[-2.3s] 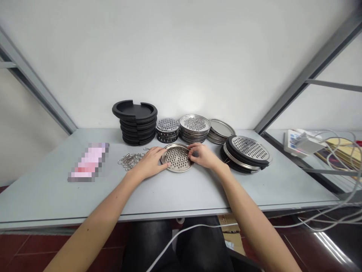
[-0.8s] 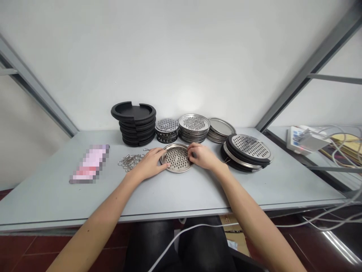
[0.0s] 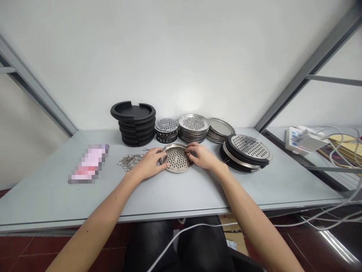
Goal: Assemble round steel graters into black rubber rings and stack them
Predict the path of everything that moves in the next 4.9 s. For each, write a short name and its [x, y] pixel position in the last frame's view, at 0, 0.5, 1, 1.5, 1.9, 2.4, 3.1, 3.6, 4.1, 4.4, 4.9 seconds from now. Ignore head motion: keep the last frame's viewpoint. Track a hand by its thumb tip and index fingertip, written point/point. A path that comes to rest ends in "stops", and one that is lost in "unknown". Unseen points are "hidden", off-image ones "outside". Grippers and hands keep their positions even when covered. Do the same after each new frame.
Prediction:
perforated steel grater lid: [193, 122] [193, 122] [193, 122] [193, 123] [194, 123] [197, 122] [183, 131] [177, 139] [176, 140] [176, 142] [176, 148]
left hand: [168, 164]/[168, 155] [168, 164]/[169, 155] [168, 164]/[169, 156] [168, 164]/[169, 156] [168, 163]/[168, 155] [168, 164]/[168, 155] [169, 159]/[164, 139] [170, 158]/[163, 137] [171, 161]/[156, 130] [171, 162]/[157, 131] [172, 168]/[160, 134]
right hand: [189, 154]/[184, 154] [188, 155]/[183, 152] [193, 142]/[189, 136] [199, 135]/[196, 130] [200, 134]/[196, 133] [204, 132]/[199, 130] [204, 136]/[202, 134] [199, 136]/[195, 136] [198, 137]/[194, 128] [192, 140]/[191, 131] [190, 142]/[186, 139]

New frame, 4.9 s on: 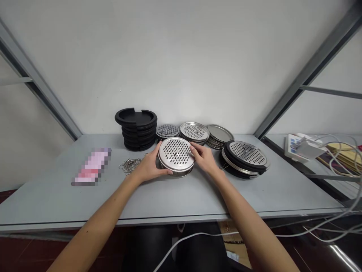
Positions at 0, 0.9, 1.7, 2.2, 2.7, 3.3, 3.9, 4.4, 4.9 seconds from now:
perforated steel grater lid: [176, 153] [177, 158] [177, 161] stops
left hand: [172, 173]/[161, 140] [172, 178]/[166, 145] [173, 181]/[166, 146] [173, 180]/[169, 148] unknown
right hand: [190, 147]/[186, 145] [189, 149]/[184, 148] [186, 153]/[184, 155] [185, 154]/[183, 153] [185, 154]/[184, 154] [186, 154]/[184, 154] [184, 157]/[184, 153] [180, 165]/[179, 153] [180, 165]/[179, 154]

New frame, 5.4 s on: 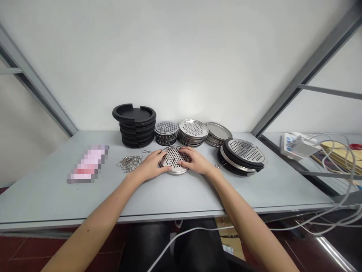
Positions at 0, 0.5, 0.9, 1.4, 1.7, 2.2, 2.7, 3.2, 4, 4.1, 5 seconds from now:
round steel pan with perforated insert: hidden hidden [178, 155] [177, 155] [177, 154] [176, 154] [174, 145] stops
perforated steel grater lid: [175, 159] [176, 158] [178, 151] [177, 151] [177, 151] [176, 151] hidden hidden hidden hidden hidden
left hand: [172, 168]/[168, 152] [173, 173]/[174, 157] [171, 158]/[170, 152] [168, 157]/[169, 149] [167, 157]/[168, 150] [169, 158]/[169, 149] [163, 148]/[161, 141] [164, 149]/[163, 141] [164, 149]/[163, 143] [163, 148]/[163, 144] [163, 149]/[161, 141]
right hand: [179, 163]/[177, 152] [179, 159]/[177, 150] [183, 157]/[179, 148] [182, 157]/[180, 150] [182, 157]/[180, 150] [181, 157]/[179, 150] [182, 152]/[183, 143] [185, 151]/[184, 145] [182, 152]/[183, 145] [183, 151]/[184, 146] [188, 149]/[186, 142]

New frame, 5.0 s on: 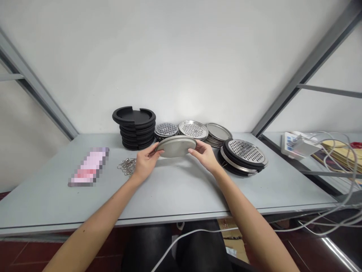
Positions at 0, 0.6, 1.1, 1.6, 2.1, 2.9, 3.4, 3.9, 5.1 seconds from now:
round steel pan with perforated insert: [176, 147] [176, 153] [177, 155] [172, 145] [176, 153] [173, 153] [176, 156] [174, 153] [177, 160]
left hand: [163, 150]/[161, 143] [169, 159]/[168, 145] [170, 158]/[171, 150] [160, 147]/[162, 144] [171, 159]/[168, 144] [166, 154]/[166, 147] [171, 160]/[172, 150] [169, 157]/[169, 150] [172, 163]/[173, 154]
right hand: [188, 150]/[186, 143] [185, 155]/[183, 148] [181, 160]/[180, 147] [188, 150]/[183, 145] [185, 154]/[183, 146] [181, 158]/[181, 154] [182, 159]/[180, 152] [185, 154]/[181, 147] [188, 156]/[181, 147]

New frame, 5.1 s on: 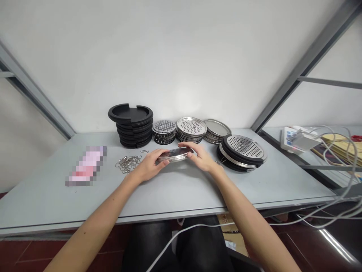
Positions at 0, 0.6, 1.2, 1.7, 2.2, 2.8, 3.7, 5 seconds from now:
perforated steel grater lid: [175, 153] [175, 160] [174, 160] [187, 160] [190, 159] [191, 158] [197, 159] [194, 157]
black rubber ring holder: [130, 113] [130, 113] [130, 113] [130, 113] [130, 113] [118, 112] [163, 164] [165, 164]
left hand: [170, 161]/[171, 152] [172, 168]/[170, 151] [174, 172]/[167, 151] [174, 175]/[176, 156] [142, 137]/[144, 130] [117, 119]/[118, 114] [160, 181]/[167, 175] [166, 159]/[168, 153]
right hand: [185, 153]/[179, 145] [178, 157]/[176, 150] [174, 163]/[174, 149] [180, 155]/[179, 152] [180, 167]/[176, 151] [179, 166]/[176, 151] [184, 155]/[181, 153] [195, 164]/[184, 149]

